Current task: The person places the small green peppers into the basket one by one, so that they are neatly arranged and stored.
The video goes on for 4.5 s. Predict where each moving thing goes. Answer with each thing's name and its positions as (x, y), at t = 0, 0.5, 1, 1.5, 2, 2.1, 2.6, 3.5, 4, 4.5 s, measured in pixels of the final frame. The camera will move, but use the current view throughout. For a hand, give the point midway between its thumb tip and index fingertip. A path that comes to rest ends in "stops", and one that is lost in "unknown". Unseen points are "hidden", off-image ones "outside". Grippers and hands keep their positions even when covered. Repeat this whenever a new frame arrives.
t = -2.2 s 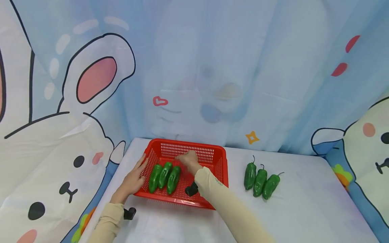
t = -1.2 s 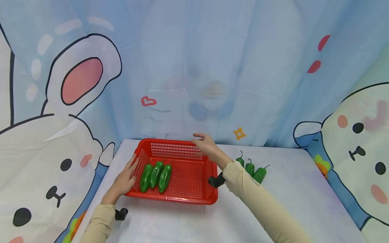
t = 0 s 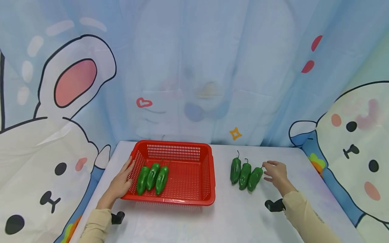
small green pepper: (255, 179) (255, 179) (255, 179) (255, 177) (255, 166) (255, 162) (237, 152) (185, 153) (181, 162) (177, 176)
right hand: (274, 161) (270, 168) (265, 169) (267, 168) (269, 156) (268, 153) (250, 141) (198, 145) (194, 153) (191, 165)

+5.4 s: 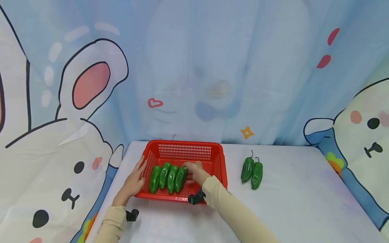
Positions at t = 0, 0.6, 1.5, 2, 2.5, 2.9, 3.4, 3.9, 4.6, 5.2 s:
small green pepper: (257, 175) (257, 175) (257, 175) (257, 175) (257, 175) (257, 175) (257, 176) (259, 175) (262, 166) (256, 158)
right hand: (198, 164) (200, 147) (247, 139) (272, 148) (280, 164) (273, 167) (270, 167) (273, 167) (277, 159) (269, 151)

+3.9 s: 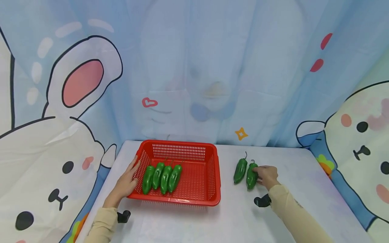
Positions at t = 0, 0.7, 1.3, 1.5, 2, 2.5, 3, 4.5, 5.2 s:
small green pepper: (252, 176) (255, 167) (249, 159) (242, 156) (222, 149) (195, 153) (186, 170) (185, 179) (185, 179)
right hand: (266, 168) (270, 160) (263, 152) (256, 149) (236, 142) (210, 145) (200, 161) (205, 158) (223, 140)

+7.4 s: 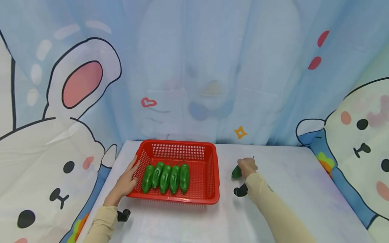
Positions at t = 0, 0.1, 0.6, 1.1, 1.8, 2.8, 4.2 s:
small green pepper: (238, 171) (240, 173) (242, 171) (244, 167) (230, 152) (188, 155) (191, 176)
right hand: (252, 162) (252, 162) (256, 161) (261, 163) (244, 148) (203, 149) (206, 170)

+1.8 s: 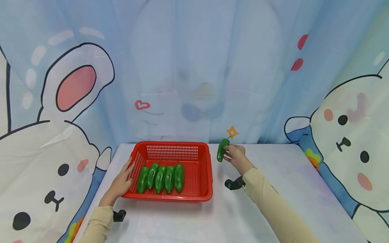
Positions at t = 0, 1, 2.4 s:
small green pepper: (222, 150) (182, 154) (186, 175)
right hand: (236, 146) (196, 148) (200, 168)

